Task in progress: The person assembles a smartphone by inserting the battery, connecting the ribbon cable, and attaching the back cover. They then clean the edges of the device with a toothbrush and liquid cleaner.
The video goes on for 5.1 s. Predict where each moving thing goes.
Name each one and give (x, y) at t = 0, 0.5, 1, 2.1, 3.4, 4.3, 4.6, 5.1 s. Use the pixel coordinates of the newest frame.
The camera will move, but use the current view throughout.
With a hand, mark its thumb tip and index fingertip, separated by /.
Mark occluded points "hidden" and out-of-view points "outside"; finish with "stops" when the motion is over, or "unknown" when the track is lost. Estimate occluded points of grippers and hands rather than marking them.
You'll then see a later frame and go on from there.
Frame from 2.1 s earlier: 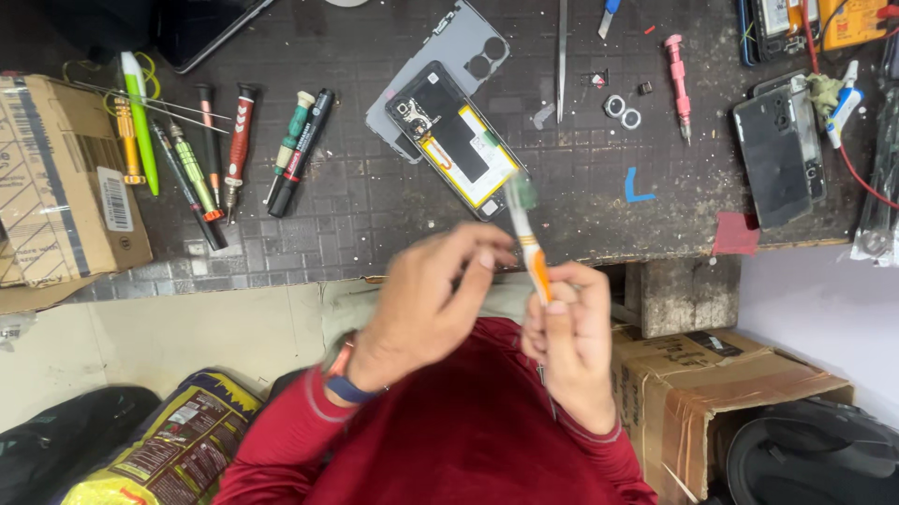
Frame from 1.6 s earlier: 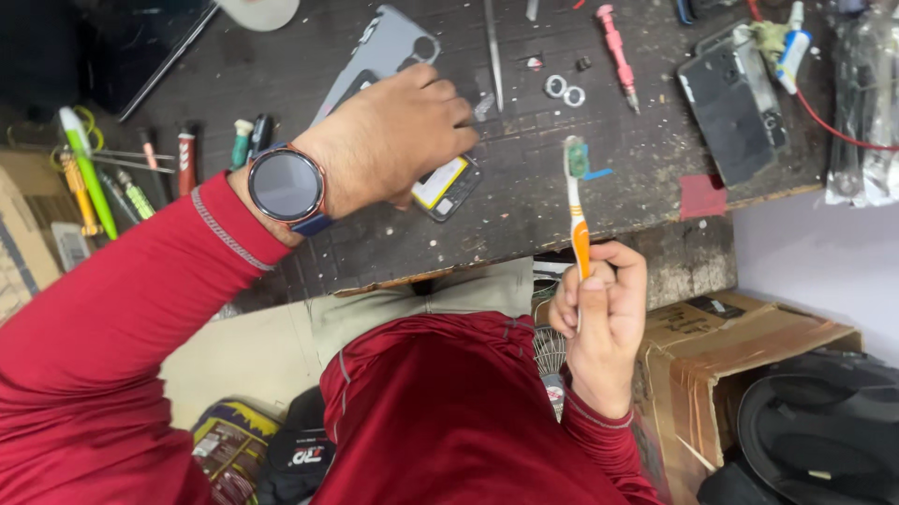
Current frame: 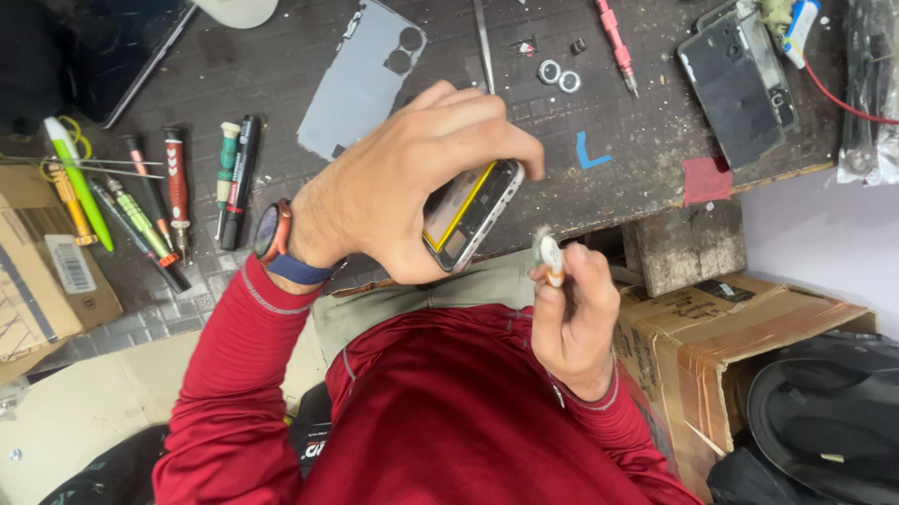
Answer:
orange and white toothbrush: (553, 275) (518, 284) (534, 276) (488, 324) (514, 287) (494, 303) (504, 294) (488, 318)
open smartphone with yellow-edged battery: (452, 203) (446, 214) (452, 230) (411, 247) (413, 249) (384, 265) (386, 268) (381, 273)
left hand: (464, 254)/(521, 173) (462, 276)/(534, 172) (463, 292)/(549, 177) (445, 324)/(512, 183) (446, 314)/(505, 174) (425, 324)/(480, 189) (427, 327)/(478, 192) (418, 337)/(473, 202)
right hand: (549, 280)/(577, 246) (505, 277)/(490, 282) (518, 274)/(497, 283) (486, 321)/(461, 346) (481, 296)/(480, 312) (491, 292)/(457, 320) (492, 292)/(458, 323) (480, 307)/(451, 330)

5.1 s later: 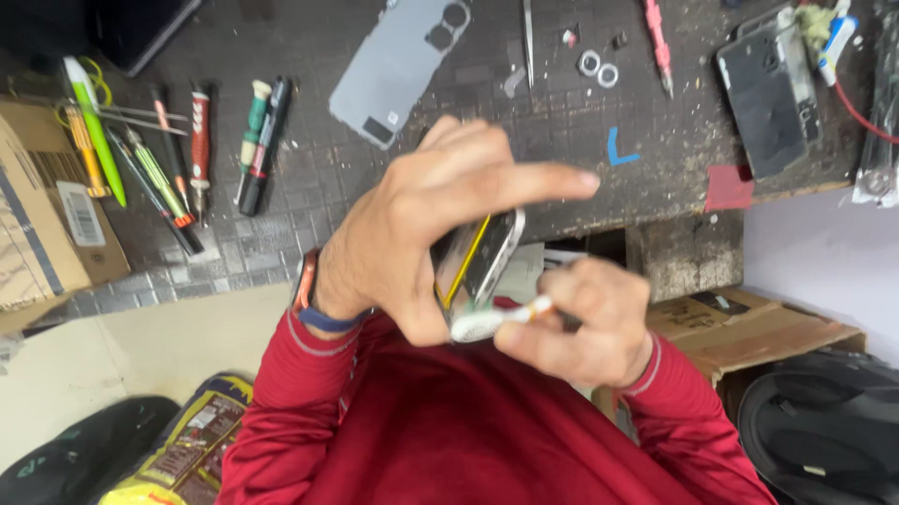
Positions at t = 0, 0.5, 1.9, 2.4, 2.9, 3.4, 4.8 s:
orange and white toothbrush: (539, 307) (589, 269) (553, 291) (549, 285) (550, 299) (545, 310) outside
open smartphone with yellow-edged battery: (465, 250) (458, 250) (450, 248) (443, 243) (420, 241) (418, 246) (429, 246)
left hand: (481, 320)/(570, 184) (473, 306)/(562, 173) (480, 312)/(557, 169) (466, 307)/(538, 168) (450, 300)/(503, 167) (445, 309)/(504, 165) (472, 287)/(552, 213)
right hand: (526, 296)/(506, 316) (564, 269)/(551, 289) (514, 304)/(501, 319) (526, 291)/(497, 304) (528, 308)/(508, 303) (511, 308)/(490, 314) (652, 18)/outside

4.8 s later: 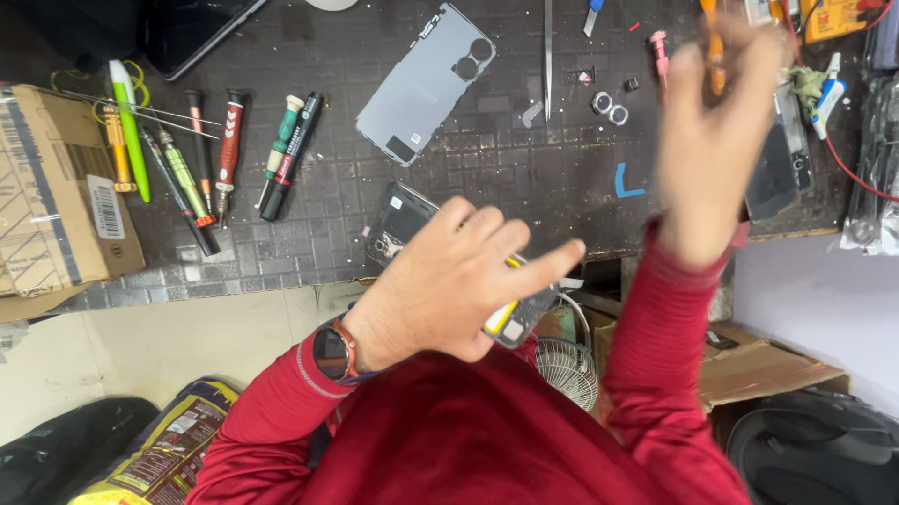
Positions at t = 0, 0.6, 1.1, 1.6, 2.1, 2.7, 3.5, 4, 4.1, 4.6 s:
open smartphone with yellow-edged battery: (457, 267) (454, 236) (515, 238) (534, 242) (577, 257) (505, 206) (480, 202) (465, 204) stops
left hand: (493, 308)/(578, 243) (484, 271)/(536, 157) (542, 306)/(579, 127) unknown
right hand: (672, 76)/(701, 48) (501, 266)/(492, 239) (560, 259)/(547, 235) (593, 264)/(573, 240) (635, 280)/(617, 247) (555, 215)/(535, 202) (527, 202)/(548, 168) (495, 247)/(525, 150) (498, 251)/(522, 150) (582, 163)/(608, 109)

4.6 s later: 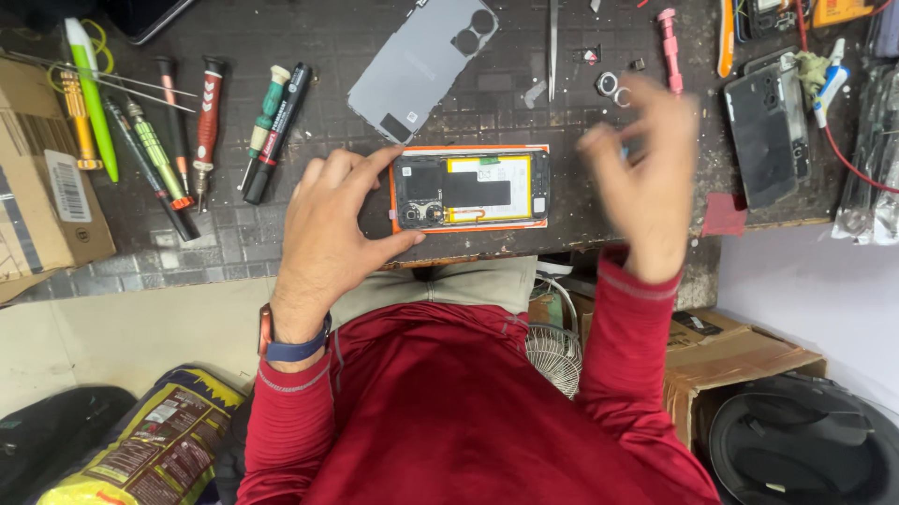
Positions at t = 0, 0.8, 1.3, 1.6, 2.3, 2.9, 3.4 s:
pink precision screwdriver: (673, 59) (794, 183) (708, 113) (667, 59) (655, 200) (572, 284) (616, 220)
tiny black phone component: (636, 63) (636, 63) (636, 63) (637, 58) (590, 142) (538, 234) (551, 211)
left hand: (416, 239)/(398, 148) (417, 236)/(401, 147) (418, 235)/(400, 148) (415, 234)/(396, 146) (456, 242)/(431, 159) (523, 234)/(543, 213) (538, 215)/(549, 192)
right hand: (589, 150)/(618, 94) (781, 171)/(785, 163) (687, 118)/(691, 90) (646, 64)/(658, 45) (638, 167)/(654, 169) (530, 242)/(562, 226) (560, 216)/(570, 204)

